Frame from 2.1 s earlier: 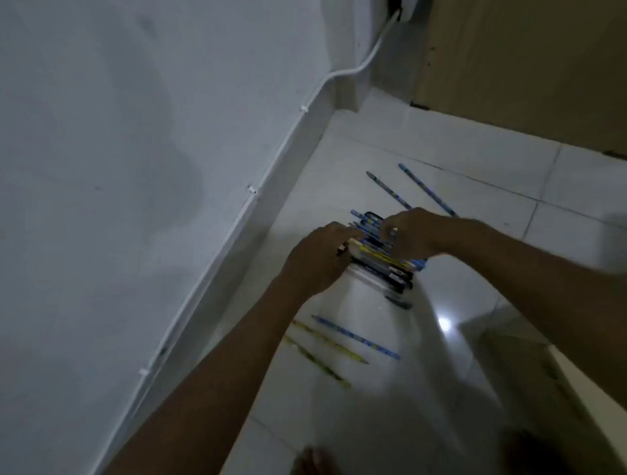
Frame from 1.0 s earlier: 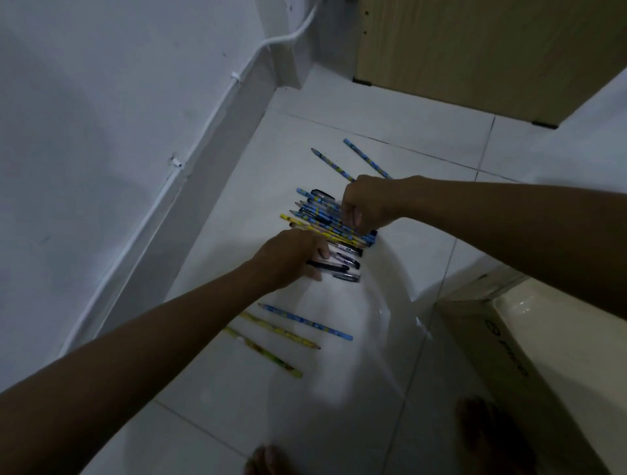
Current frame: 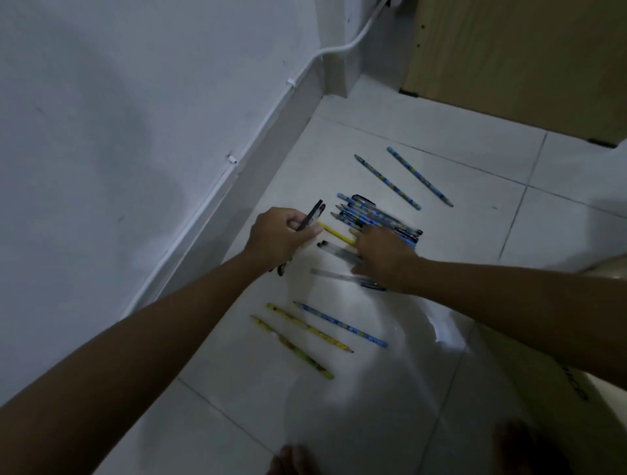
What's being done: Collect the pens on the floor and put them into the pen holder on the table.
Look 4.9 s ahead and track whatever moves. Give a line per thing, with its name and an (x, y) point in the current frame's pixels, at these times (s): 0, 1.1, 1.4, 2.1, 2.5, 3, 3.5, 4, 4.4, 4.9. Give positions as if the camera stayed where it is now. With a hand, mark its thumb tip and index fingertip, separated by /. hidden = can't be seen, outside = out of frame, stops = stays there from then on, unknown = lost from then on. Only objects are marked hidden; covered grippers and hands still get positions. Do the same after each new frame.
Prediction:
pair of black and clear pens: (303, 233) (305, 179) (350, 184) hidden hidden hidden hidden hidden hidden hidden
bunch of clear pens with black caps: (345, 254) (356, 192) (385, 187) hidden hidden hidden hidden hidden hidden hidden
left hand: (320, 226)/(311, 228) (303, 168)/(316, 172) (353, 179)/(360, 175) unknown
right hand: (353, 267)/(366, 253) (354, 201)/(364, 209) (377, 194)/(377, 200) unknown

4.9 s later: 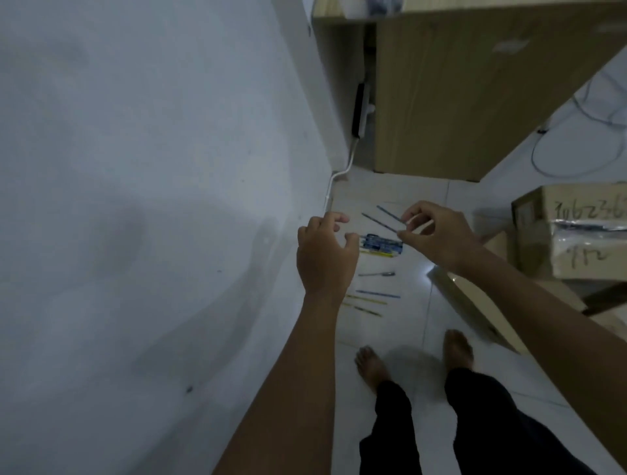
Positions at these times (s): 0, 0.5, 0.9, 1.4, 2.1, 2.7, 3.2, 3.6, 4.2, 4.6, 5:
clear gel pens with dark caps: (376, 274) (376, 274) (376, 274) (381, 274) (366, 262) (374, 250) (379, 250) (378, 245) (371, 233) (386, 253) (371, 241)
bunch of clear and black gel pens: hidden hidden (384, 244) (384, 244) (386, 244) (388, 247) (395, 244) (394, 228) (395, 220) (416, 249) (415, 244)
left hand: (350, 233)/(349, 220) (376, 277)/(377, 263) (373, 277)/(378, 269) (379, 280)/(379, 273) (371, 261)/(369, 262) (380, 247)/(377, 253) (384, 249)/(378, 251) (383, 242)/(378, 246) (373, 233)/(378, 233) (390, 252)/(388, 248) (374, 241)/(382, 236)
right hand: (399, 233)/(404, 224) (410, 279)/(409, 272) (395, 273)/(391, 267) (392, 242)/(391, 235) (388, 248)/(394, 245) (394, 250)/(396, 246) (394, 245)/(398, 244) (391, 231)/(388, 230) (391, 224)/(390, 223) (412, 254)/(409, 249) (406, 255)/(401, 244)

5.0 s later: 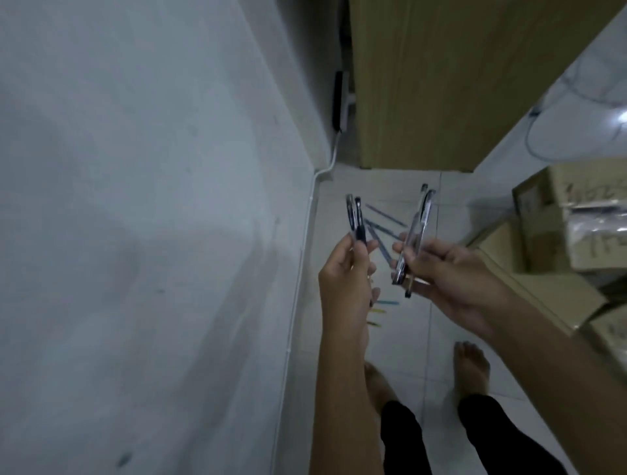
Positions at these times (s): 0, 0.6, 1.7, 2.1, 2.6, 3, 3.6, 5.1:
clear gel pens with dark caps: (360, 240) (308, 81) outside outside outside outside outside hidden
bunch of clear and black gel pens: (414, 239) outside outside outside outside outside outside hidden
left hand: (362, 239)/(372, 232) (293, 16)/(317, 9) outside outside outside outside (340, 324)/(317, 252) (359, 318)/(357, 332)
right hand: (404, 254)/(397, 241) outside/(426, 3) outside outside outside outside (405, 292)/(399, 218) (374, 317)/(373, 302)

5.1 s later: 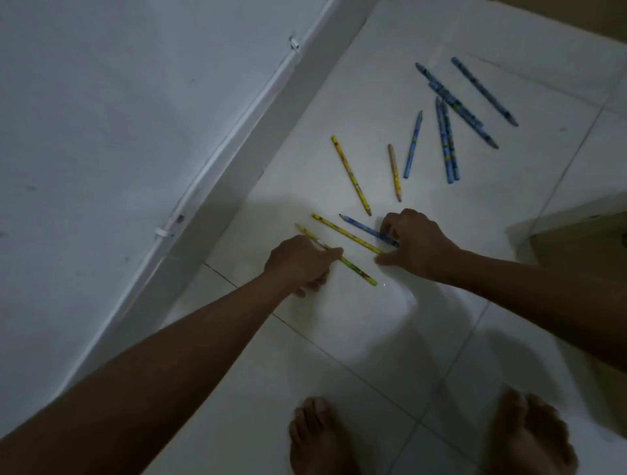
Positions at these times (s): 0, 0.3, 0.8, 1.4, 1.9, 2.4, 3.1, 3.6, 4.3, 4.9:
bunch of yellow, green and blue pencils: (347, 235) (355, 234) (353, 229) (327, 214) (324, 206) (320, 197) (344, 147) (408, 163) hidden hidden
bunch of yellow, orange and blue pencils: (392, 172) (392, 172) (392, 172) (397, 168) (362, 176) (349, 176) (384, 122) (463, 119) hidden hidden
left hand: (343, 248)/(326, 275) (344, 237)/(334, 253) (369, 222)/(340, 229) (329, 203)/(318, 220) (327, 194)/(319, 210) (330, 188)/(322, 190) (347, 137)/(352, 146) (422, 137)/(416, 146) unknown
right hand: (373, 261)/(384, 234) (366, 246)/(379, 234) (397, 202)/(400, 189) (385, 167)/(412, 156) (344, 185)/(376, 181) (347, 193)/(364, 183) (378, 134)/(378, 142) (461, 127)/(457, 133) unknown

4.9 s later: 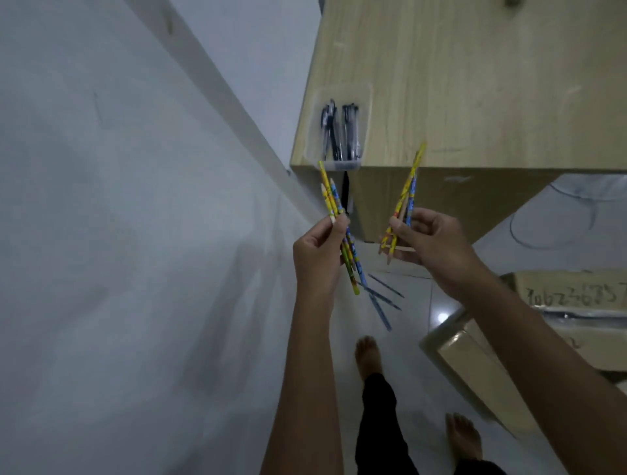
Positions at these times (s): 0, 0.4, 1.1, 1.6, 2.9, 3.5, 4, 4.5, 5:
bunch of yellow, green and blue pencils: (342, 228) (309, 83) (330, 113) (323, 110) hidden hidden hidden hidden hidden
bunch of yellow, orange and blue pencils: (404, 204) (365, 93) (345, 117) (353, 112) hidden hidden hidden hidden hidden
pair of blue patterned pencils: (380, 311) (380, 311) (380, 311) (380, 311) (380, 311) (380, 311) (382, 313) (368, 311) (368, 315)
left hand: (347, 218)/(353, 220) (309, 70)/(313, 78) (327, 125)/(328, 124) (328, 135)/(331, 121) (369, 311)/(350, 290) (381, 313)/(370, 305) (384, 307)/(375, 311) (368, 310)/(365, 309) (369, 314)/(367, 318)
right hand: (394, 223)/(391, 219) (353, 103)/(355, 110) (351, 130)/(350, 138) (352, 146)/(339, 132) (406, 320)/(404, 295) (396, 305)/(397, 290) (384, 302)/(388, 287) (382, 306)/(386, 303) (385, 304)/(387, 308)

